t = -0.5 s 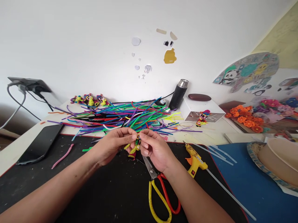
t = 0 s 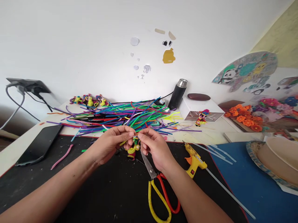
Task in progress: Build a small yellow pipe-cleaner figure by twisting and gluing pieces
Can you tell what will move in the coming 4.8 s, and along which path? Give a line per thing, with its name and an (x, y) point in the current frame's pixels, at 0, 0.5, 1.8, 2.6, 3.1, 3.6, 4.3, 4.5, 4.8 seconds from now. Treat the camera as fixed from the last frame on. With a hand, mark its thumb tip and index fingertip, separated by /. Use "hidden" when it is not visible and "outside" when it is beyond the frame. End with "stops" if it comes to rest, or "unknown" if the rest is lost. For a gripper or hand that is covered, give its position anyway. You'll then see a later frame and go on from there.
short yellow pipe-cleaner piece: (125, 142) (136, 137) (126, 147) (120, 149) (131, 147) (138, 148) (136, 135) stops
left hand: (136, 133)/(136, 135) (141, 138)/(137, 142) (138, 137)/(134, 142) (134, 141)/(130, 147) (140, 137)/(136, 141) (142, 137)/(137, 144) (138, 132)/(135, 139) (138, 133)/(135, 139) (138, 137)/(136, 138)
right hand: (138, 133)/(140, 137) (138, 133)/(140, 138) (136, 134)/(137, 138) (134, 141)/(136, 144) (138, 134)/(140, 139) (139, 133)/(140, 138) (138, 133)/(139, 137) (137, 134)/(138, 138) (136, 135)/(138, 140)

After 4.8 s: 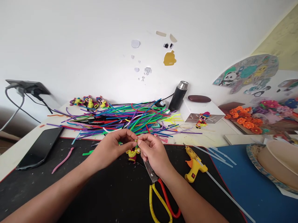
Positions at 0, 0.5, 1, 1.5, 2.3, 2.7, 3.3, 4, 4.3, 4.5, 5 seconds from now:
short yellow pipe-cleaner piece: (136, 141) (136, 141) (136, 141) (135, 142) (135, 141) (135, 142) (136, 142) (131, 135) (127, 133) (115, 140) (112, 142)
left hand: (139, 142)/(137, 142) (137, 141)/(135, 143) (135, 141)/(136, 144) (136, 142)/(135, 142) (137, 142)/(133, 144) (137, 142)/(133, 145) (137, 143)/(135, 143) (133, 136)/(130, 139) (129, 135)/(127, 136) (125, 133)/(124, 136) (123, 136)/(122, 137)
right hand: (137, 139)/(139, 144) (137, 140)/(139, 143) (137, 140)/(139, 143) (136, 140)/(138, 143) (136, 141)/(138, 143) (135, 140)/(138, 143) (137, 140)/(139, 143) (139, 135)/(141, 140) (133, 157)/(135, 157) (152, 187)/(152, 178) (162, 207)/(156, 183)

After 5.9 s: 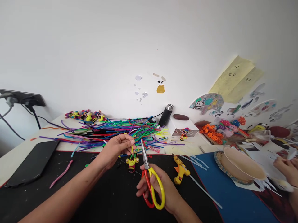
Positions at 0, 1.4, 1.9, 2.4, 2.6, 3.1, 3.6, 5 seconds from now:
scissors with red and yellow handles: (149, 175) (145, 171) (146, 175) (146, 178) (145, 178) (147, 179) (147, 180) (155, 185)
short yellow pipe-cleaner piece: (132, 149) (139, 162) (139, 166) (139, 172) (138, 173) (140, 173) hidden (136, 152)
left hand: (139, 143)/(134, 143) (147, 156)/(141, 155) (148, 159)/(141, 161) (148, 162)/(139, 167) (146, 162)/(139, 169) (145, 164)/(141, 170) (146, 164)/(144, 168) (149, 146)/(140, 149)
right hand: (152, 173)/(140, 169) (140, 163)/(137, 169) (141, 166)/(137, 173) (141, 168)/(139, 179) (142, 168)/(139, 179) (143, 170)/(141, 177) (144, 172)/(141, 174) (150, 179)/(143, 181)

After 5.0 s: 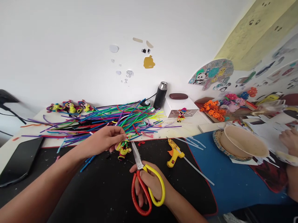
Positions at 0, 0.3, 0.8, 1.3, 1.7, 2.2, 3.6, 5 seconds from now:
scissors with red and yellow handles: (143, 175) (144, 187) (129, 189) stops
short yellow pipe-cleaner piece: (119, 145) (116, 150) (113, 152) (119, 151) (121, 150) (119, 150) (102, 146) hidden
thin blue metal-tipped tool: hidden hidden hidden hidden hidden hidden (98, 136) (112, 135)
left hand: (131, 139)/(123, 142) (127, 142)/(119, 147) (124, 144)/(118, 148) (128, 143)/(124, 148) (129, 143)/(124, 151) (125, 140)/(120, 150) (97, 137)/(96, 138) (126, 135)/(122, 140)
right hand: (135, 172)/(130, 171) (143, 193)/(137, 188) (130, 192)/(128, 182) (130, 153)/(131, 158) (129, 140)/(130, 145) (126, 138)/(129, 143) (133, 132)/(135, 136) (123, 141)/(124, 144)

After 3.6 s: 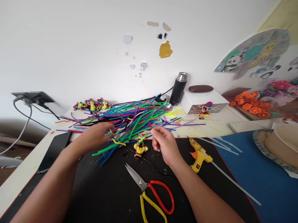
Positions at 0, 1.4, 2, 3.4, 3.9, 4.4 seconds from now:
thin blue metal-tipped tool: (115, 133) (128, 132) (136, 129) (138, 134) stops
left hand: (114, 133)/(113, 134) (143, 133)/(139, 138) (137, 129)/(138, 131) (138, 132)/(141, 131) (138, 131)/(140, 132) (141, 132)/(141, 131)
right hand: (150, 129)/(152, 134) (140, 139)/(141, 143) (143, 135)/(145, 141) (141, 138)/(143, 144) stops

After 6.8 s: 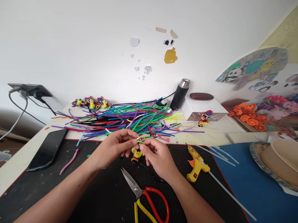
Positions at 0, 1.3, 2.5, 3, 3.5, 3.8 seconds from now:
thin blue metal-tipped tool: (138, 139) (138, 140) hidden hidden (116, 137) hidden
left hand: (139, 140)/(139, 139) (140, 142)/(137, 140) (138, 144)/(142, 144) (138, 141)/(142, 139) (113, 139)/(117, 141) (130, 140)/(128, 145)

